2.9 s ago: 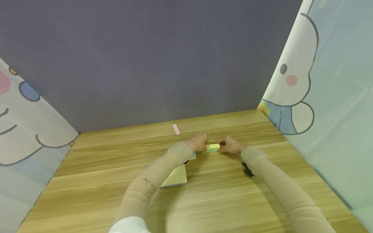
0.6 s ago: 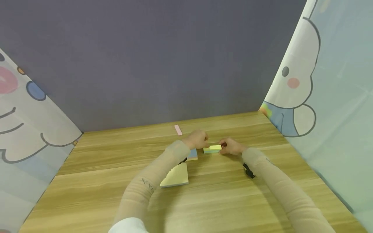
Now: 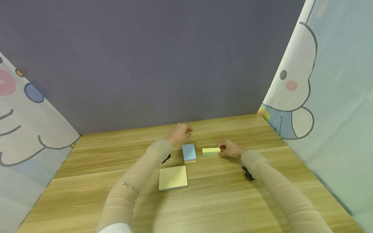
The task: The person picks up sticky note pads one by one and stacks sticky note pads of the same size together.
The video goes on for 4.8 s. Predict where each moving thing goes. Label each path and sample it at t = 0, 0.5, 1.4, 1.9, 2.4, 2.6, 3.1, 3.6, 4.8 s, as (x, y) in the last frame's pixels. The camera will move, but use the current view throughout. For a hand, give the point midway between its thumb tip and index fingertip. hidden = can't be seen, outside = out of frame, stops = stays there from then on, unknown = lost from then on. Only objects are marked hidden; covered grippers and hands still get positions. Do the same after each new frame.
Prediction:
left hand: (191, 134) (176, 130) (179, 140) (175, 139) (173, 138) (173, 138) (172, 137) (174, 140) (174, 141)

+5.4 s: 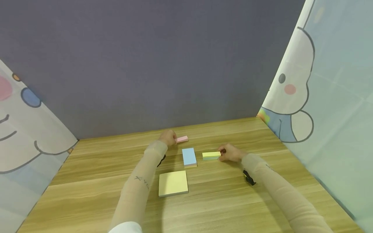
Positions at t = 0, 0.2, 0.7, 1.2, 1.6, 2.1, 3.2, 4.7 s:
narrow pink sticky note pad: (182, 139) (183, 139) (188, 138) (194, 139) (198, 140) (202, 142) (211, 148) hidden
left hand: (174, 143) (176, 143) (181, 142) (186, 143) (190, 144) (195, 146) (205, 150) unknown

